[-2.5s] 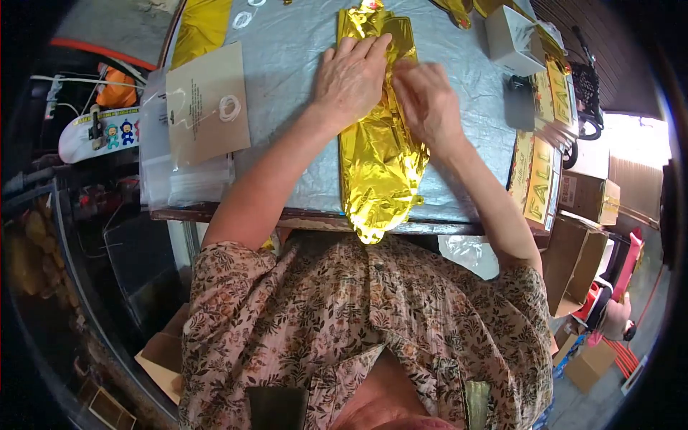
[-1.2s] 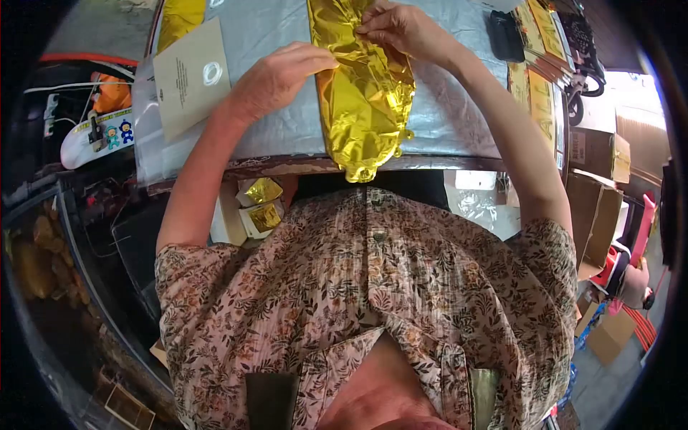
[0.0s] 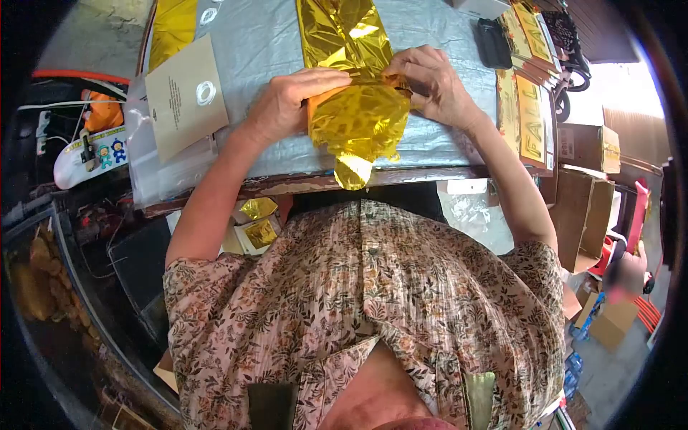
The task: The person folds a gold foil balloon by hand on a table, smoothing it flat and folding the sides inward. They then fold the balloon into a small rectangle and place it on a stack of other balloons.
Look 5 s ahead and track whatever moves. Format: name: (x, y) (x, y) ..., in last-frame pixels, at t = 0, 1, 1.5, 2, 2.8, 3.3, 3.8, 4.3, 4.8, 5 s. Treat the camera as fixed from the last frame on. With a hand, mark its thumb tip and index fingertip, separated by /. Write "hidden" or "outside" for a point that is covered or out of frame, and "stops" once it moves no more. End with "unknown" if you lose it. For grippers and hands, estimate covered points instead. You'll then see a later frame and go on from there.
gold foil balloon: (355, 77) (351, 81) (350, 55) (341, 30) (345, 35) (344, 32) (341, 32) (341, 36) (345, 31) (351, 28)
left hand: (332, 109)/(349, 79) (304, 99)/(317, 88) (312, 90)/(309, 75) (316, 81)/(301, 53) (317, 78)/(304, 59) (318, 76)/(303, 57) (303, 70)/(294, 51) (306, 81)/(295, 79) (344, 81)/(341, 73) (364, 59)/(373, 56)
right hand: (410, 90)/(392, 74) (387, 101)/(362, 84) (379, 87)/(383, 79) (383, 64)/(391, 56) (398, 78)/(416, 70) (340, 121)/(331, 74) (335, 127)/(322, 78) (336, 126)/(320, 78) (338, 126)/(326, 79) (337, 123)/(330, 77)

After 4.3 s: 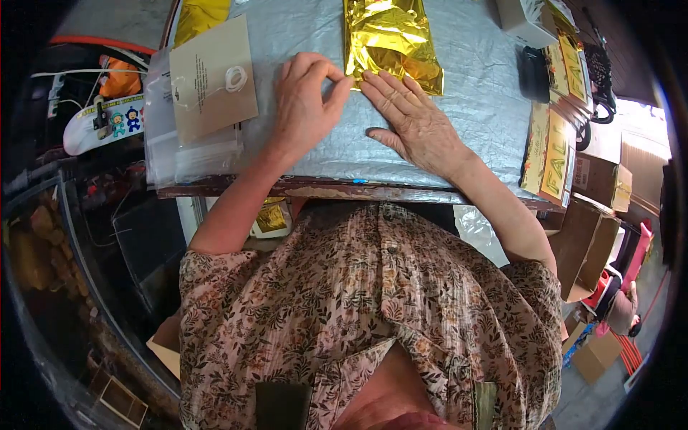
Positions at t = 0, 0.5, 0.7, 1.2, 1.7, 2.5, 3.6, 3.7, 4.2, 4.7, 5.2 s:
gold foil balloon: (390, 43) (396, 39) (402, 36) (407, 39) (397, 41) (407, 42) (395, 99) (395, 102) (393, 104) stops
left hand: (347, 83)/(336, 80) (387, 92)/(386, 83) (411, 72)/(419, 69) (417, 77)/(427, 68) (426, 70)/(443, 47) (423, 68)/(439, 55) (387, 98)/(389, 94) (398, 102)/(403, 93) (409, 121)/(425, 109) (411, 115)/(430, 96) (397, 112)/(420, 98)
right hand: (371, 136)/(363, 84) (373, 136)/(369, 86) (372, 132)/(372, 83) (451, 88)/(461, 84) (433, 90)/(439, 85) (427, 98)/(437, 89) (439, 111)/(436, 92) (441, 112)/(439, 93) (443, 118)/(440, 102) (433, 123)/(445, 119) (425, 138)/(444, 109)

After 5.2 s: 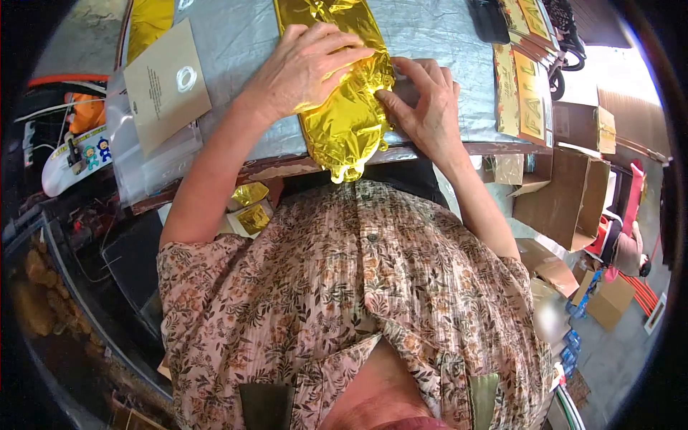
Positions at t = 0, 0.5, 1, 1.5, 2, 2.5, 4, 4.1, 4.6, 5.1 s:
gold foil balloon: (338, 71) (326, 72) (287, 72) (264, 82) (307, 57) (318, 66) (309, 63) stops
left hand: (347, 74)/(368, 55) (329, 59)/(338, 49) (216, 76)/(241, 69) (204, 96)/(207, 93) (263, 25)/(254, 11) (352, 6)/outside (350, 12)/outside (349, 13)/outside (358, 46)/(348, 7) (357, 48)/(342, 5)
right hand: (383, 95)/(396, 62) (390, 88)/(395, 62) (376, 78)/(380, 44) (343, 81)/(352, 58) (420, 54)/(409, 33) (431, 76)/(398, 42) (406, 55)/(368, 33) (402, 39)/(366, 19) (385, 28)/(359, 15) outside

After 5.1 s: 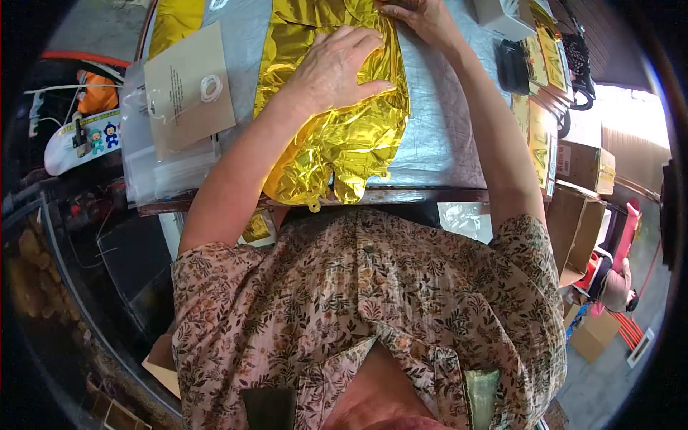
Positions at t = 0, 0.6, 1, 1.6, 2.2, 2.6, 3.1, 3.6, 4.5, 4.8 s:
gold foil balloon: (334, 91) (332, 95) (330, 88) (319, 81) (319, 77) (333, 79) (358, 70) (361, 76) (365, 82) (363, 84)
left hand: (387, 86)/(379, 39) (381, 56)/(383, 41) (370, 46)/(383, 37) (295, 70)/(241, 66) (310, 89)/(263, 78) (312, 81)/(294, 64) (364, 78)/(348, 61) (354, 64)/(351, 61) (356, 58)/(351, 18) (356, 57)/(351, 17)
right hand: (384, 7)/outside (396, 97)/(416, 48) (383, 93)/(373, 75) (353, 94)/(330, 81) (351, 93)/(330, 80) (348, 94)/(330, 80) (362, 93)/(348, 83) (382, 48)/(374, 47) (406, 43)/(396, 34) (403, 86)/(379, 72)

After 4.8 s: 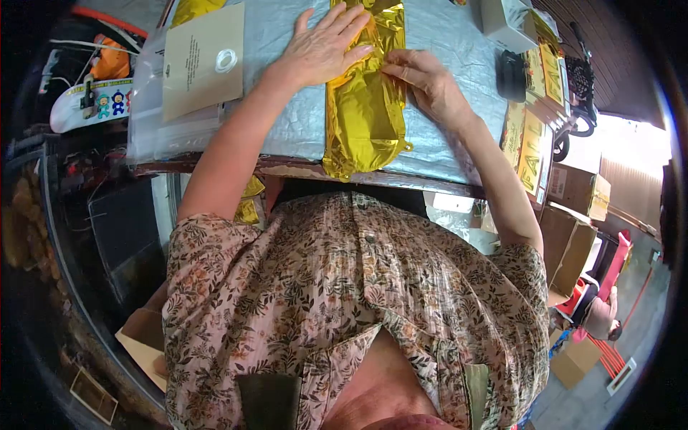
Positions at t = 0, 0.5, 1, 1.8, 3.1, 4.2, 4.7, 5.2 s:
gold foil balloon: (368, 73) (366, 69) (368, 69) (369, 69) (376, 20) (363, 19) stops
left hand: (364, 49)/(364, 13) (348, 33)/(355, 11) (359, 40)/(359, 10) (331, 28)/(351, 12) (336, 62)/(329, 54) (342, 50)/(322, 48) (342, 35)/(320, 40) (339, 17)/(309, 22)
right hand: (404, 78)/(383, 62) (401, 86)/(382, 68) (405, 81)/(379, 59) (400, 90)/(383, 71) (395, 69)/(390, 63) (376, 60)/(395, 30) (343, 88)/(350, 38) (342, 90)/(348, 40)

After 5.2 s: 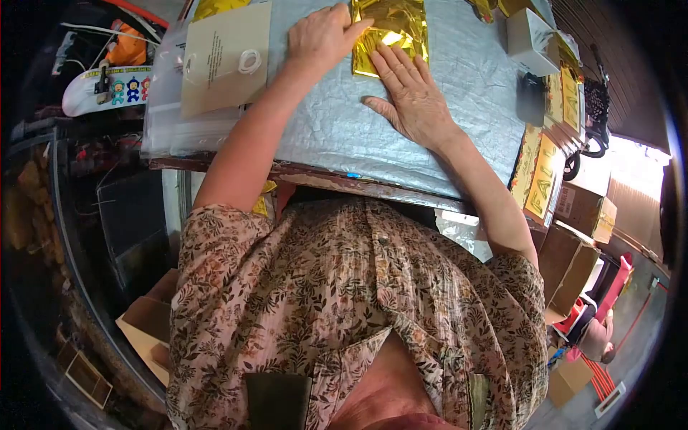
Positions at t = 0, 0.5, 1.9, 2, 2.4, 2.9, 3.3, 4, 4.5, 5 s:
gold foil balloon: (389, 34) (390, 32) (400, 41) (399, 41) (384, 41) (400, 50) (400, 51) (395, 53) stops
left hand: (368, 26)/(337, 29) (361, 74)/(348, 73) (393, 75)/(385, 56) (392, 82)/(385, 59) (345, 48)/(352, 39) (376, 28)/(378, 16) (382, 28)/(399, 20) (380, 29)/(412, 30) (378, 30)/(413, 37) (363, 3)/outside
right hand: (366, 102)/(375, 52) (365, 103)/(377, 52) (401, 71)/(394, 47) (406, 52)/(398, 29) (410, 41)/(412, 24) (437, 38)/(451, 25) (432, 60)/(440, 59) (434, 61)/(439, 58) (431, 41)/(415, 23) (428, 43)/(418, 25)

